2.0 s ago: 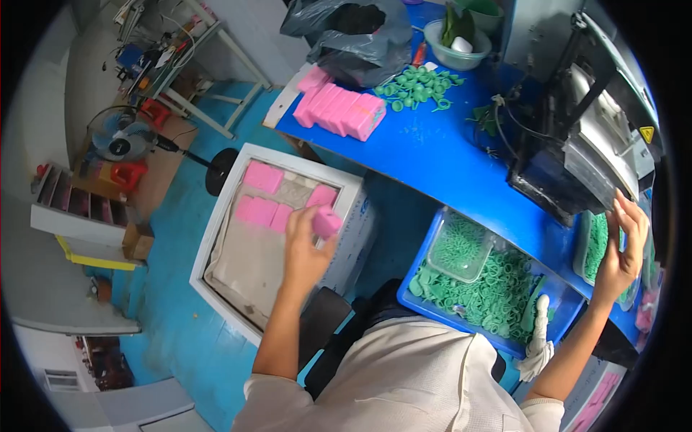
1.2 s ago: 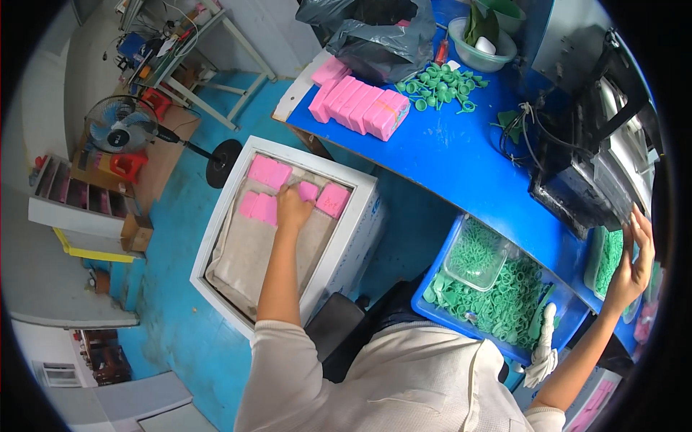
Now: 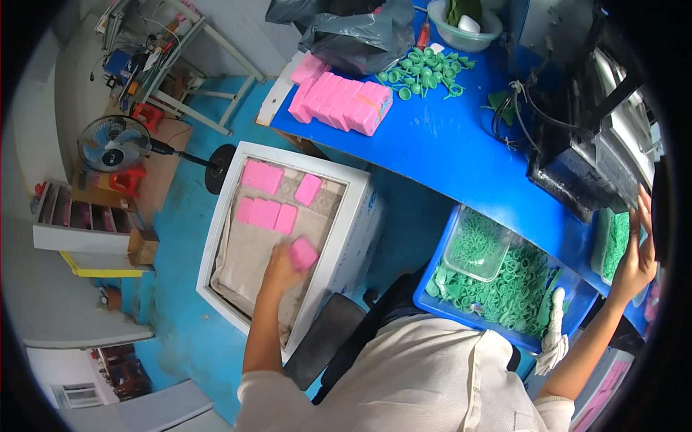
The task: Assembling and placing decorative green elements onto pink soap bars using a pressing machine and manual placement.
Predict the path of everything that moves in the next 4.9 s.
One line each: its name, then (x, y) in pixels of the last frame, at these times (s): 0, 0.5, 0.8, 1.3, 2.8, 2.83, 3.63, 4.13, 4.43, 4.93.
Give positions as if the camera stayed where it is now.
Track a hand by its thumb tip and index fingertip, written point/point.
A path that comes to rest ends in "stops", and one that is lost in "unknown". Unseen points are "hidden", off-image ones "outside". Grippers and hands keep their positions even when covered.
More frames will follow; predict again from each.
pink rubber mold: (308, 189) (308, 189) (334, 197) stops
pink rubber mold: (303, 254) (290, 313) stops
pink two-part mold with yellow cavity: (270, 179) (270, 179) (270, 179) (272, 178) (531, 313) (533, 313) (550, 277) (551, 297) (545, 326) (544, 314)
round green wax piece with stem: hidden hidden hidden hidden (516, 311) (515, 312) (524, 296) (534, 323) (532, 324) (534, 306)
left hand: (305, 271)/(290, 246) (297, 219)/(287, 207) (327, 202)/(320, 190) (291, 183)/(270, 173) (503, 323)/(527, 294) (504, 324)/(526, 293) (516, 324)/(531, 268) (509, 365)/(559, 272) (505, 372)/(556, 290) (512, 334)/(539, 281)
right hand: (637, 221)/(639, 199) (638, 222)/(639, 199) (641, 226)/(641, 201) (634, 220)/(637, 202) (534, 312)/(518, 310) (542, 309)/(520, 304) (545, 303)/(525, 298) (544, 322)/(535, 315) (547, 323)/(535, 315) (538, 340)/(554, 318)

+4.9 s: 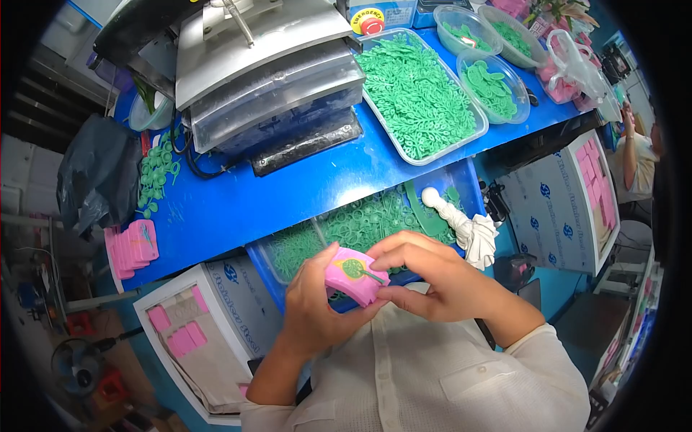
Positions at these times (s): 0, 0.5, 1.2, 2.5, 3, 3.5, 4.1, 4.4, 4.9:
pink two-part mold with yellow cavity: (355, 276) (355, 279) (346, 296) (371, 311) (370, 303) (366, 322) (371, 336) (374, 334) (370, 318)
round green wax piece with stem: (354, 269) (358, 269) (375, 239) (357, 265) (350, 259) (353, 271) (368, 280) (375, 278) hidden
left hand: (377, 295)/(338, 245) (379, 298)/(345, 251) (350, 279)/(339, 279) (362, 267)/(360, 263) (358, 261)/(357, 263) (365, 280)/(364, 273) (378, 290)/(381, 279) (381, 291)/(383, 282) (363, 281)/(361, 275)
right hand: (383, 295)/(377, 266) (388, 288)/(378, 263) (393, 235)/(392, 246) (371, 271)/(375, 269) (368, 241)/(366, 249) (377, 248)/(373, 249) (384, 267)/(374, 266) (385, 272)/(380, 269) (467, 89)/(463, 95)

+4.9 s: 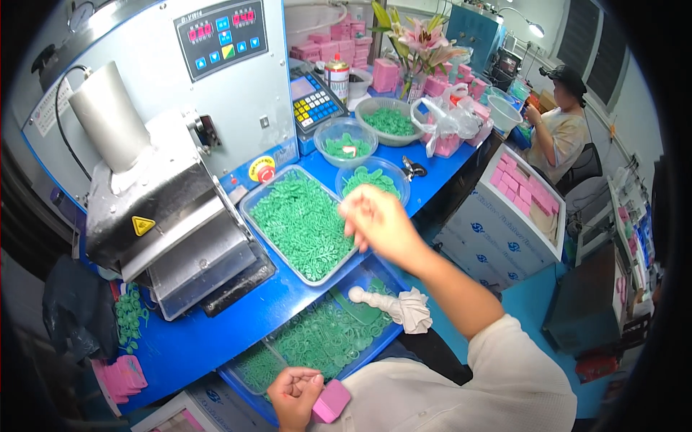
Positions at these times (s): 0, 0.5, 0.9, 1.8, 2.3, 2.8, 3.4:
pink two-part mold with yellow cavity: (331, 401) (322, 395) (286, 376) (271, 375) (281, 366) (251, 362) (261, 358)
white tied cloth powder pouch: (395, 307) (395, 307) (395, 307) (384, 308) (334, 338) (324, 358) (375, 305)
left hand: (314, 376)/(313, 372) (301, 383)/(295, 377) (276, 367)/(277, 350) (220, 370)/(272, 359) (232, 357)/(277, 336) (201, 356)/(244, 333) (211, 349)/(255, 331)
right hand: (344, 208)/(345, 212) (321, 352)/(315, 335) (315, 404)/(314, 391) (394, 325)/(387, 299) (338, 363)/(318, 339) (352, 373)/(331, 355) (387, 328)/(374, 305)

